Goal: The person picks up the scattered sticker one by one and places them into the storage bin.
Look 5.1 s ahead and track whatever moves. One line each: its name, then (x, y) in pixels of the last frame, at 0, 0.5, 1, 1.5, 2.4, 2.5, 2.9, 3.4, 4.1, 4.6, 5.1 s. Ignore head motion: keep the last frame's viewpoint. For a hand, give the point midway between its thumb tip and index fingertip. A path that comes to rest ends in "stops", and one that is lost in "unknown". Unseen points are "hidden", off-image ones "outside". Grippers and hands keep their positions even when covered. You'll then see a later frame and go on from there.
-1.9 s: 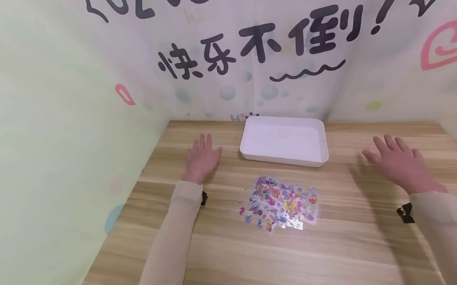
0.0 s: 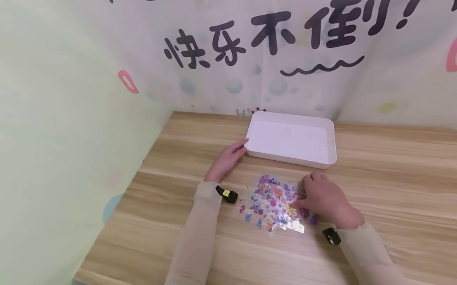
clear sticker sheet with yellow pony: (285, 199) (288, 198) (292, 193) (292, 188) (280, 148) (280, 146) (277, 135) (278, 124) (274, 126) (274, 132) (270, 136)
left hand: (246, 143) (247, 149) stops
right hand: (298, 199) (297, 192) (303, 185) (305, 178) (300, 153) (299, 151) (294, 145) (287, 138) (282, 139) (279, 142) (278, 144)

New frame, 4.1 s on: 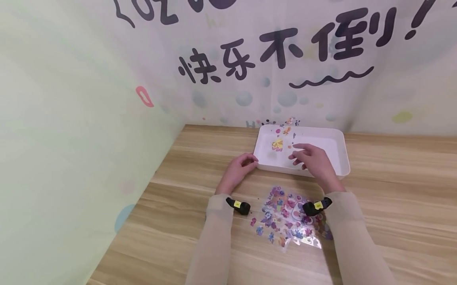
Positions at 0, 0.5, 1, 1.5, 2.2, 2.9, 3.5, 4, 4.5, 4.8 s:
clear sticker sheet with yellow pony: (283, 135) (284, 142) (280, 146) (276, 150) stops
right hand: (292, 149) (289, 151) (288, 154) (289, 154) (291, 152) (292, 150) (291, 153) (289, 171) (284, 184) (280, 190)

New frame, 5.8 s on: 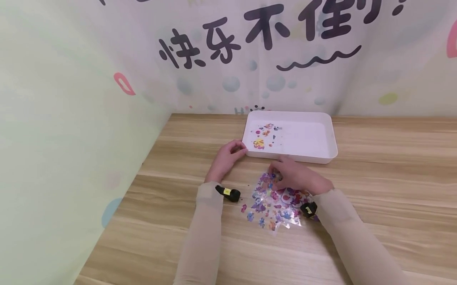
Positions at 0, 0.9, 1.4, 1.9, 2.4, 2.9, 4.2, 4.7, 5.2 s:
clear sticker sheet with small colorful ponies: (280, 203) (280, 202) (280, 198) (276, 193) (272, 184) (269, 176) (270, 130) (269, 124) (271, 123)
right hand: (270, 181) (274, 175) (280, 170) (282, 167) (284, 164) (284, 161) (294, 134) (291, 127) (292, 125)

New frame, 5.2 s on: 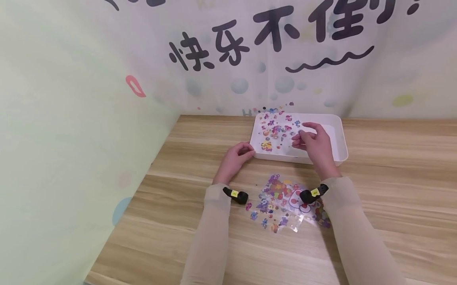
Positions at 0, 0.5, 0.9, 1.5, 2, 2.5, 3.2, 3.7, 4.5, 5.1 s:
clear sticker sheet with small colorful ponies: (280, 125) (281, 127) (281, 128) (282, 136) (276, 138) stops
right hand: (300, 126) (300, 127) (298, 128) (292, 135) (285, 144) (283, 146) stops

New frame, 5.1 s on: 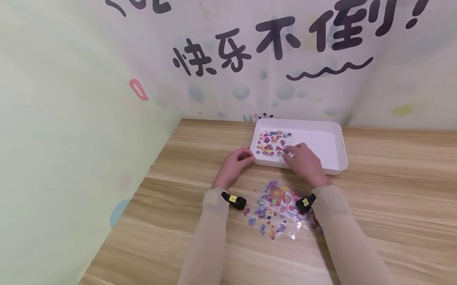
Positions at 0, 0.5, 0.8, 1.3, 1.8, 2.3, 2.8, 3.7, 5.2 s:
right hand: (283, 154) (285, 148) (286, 145) (285, 153) (281, 171) (307, 187) (320, 201) (317, 210) (321, 197)

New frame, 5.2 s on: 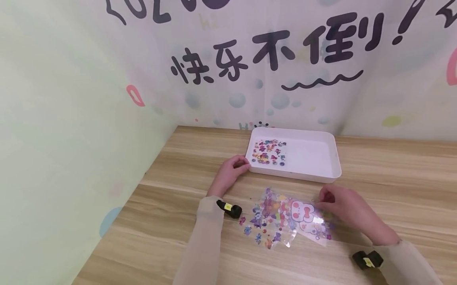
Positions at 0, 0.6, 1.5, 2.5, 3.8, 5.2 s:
clear sticker sheet with white bunny: (294, 211) (292, 206) (294, 211) (297, 210) (303, 194) (293, 164)
right hand: (316, 204) (317, 203) (316, 202) (319, 202) (328, 183) (325, 159)

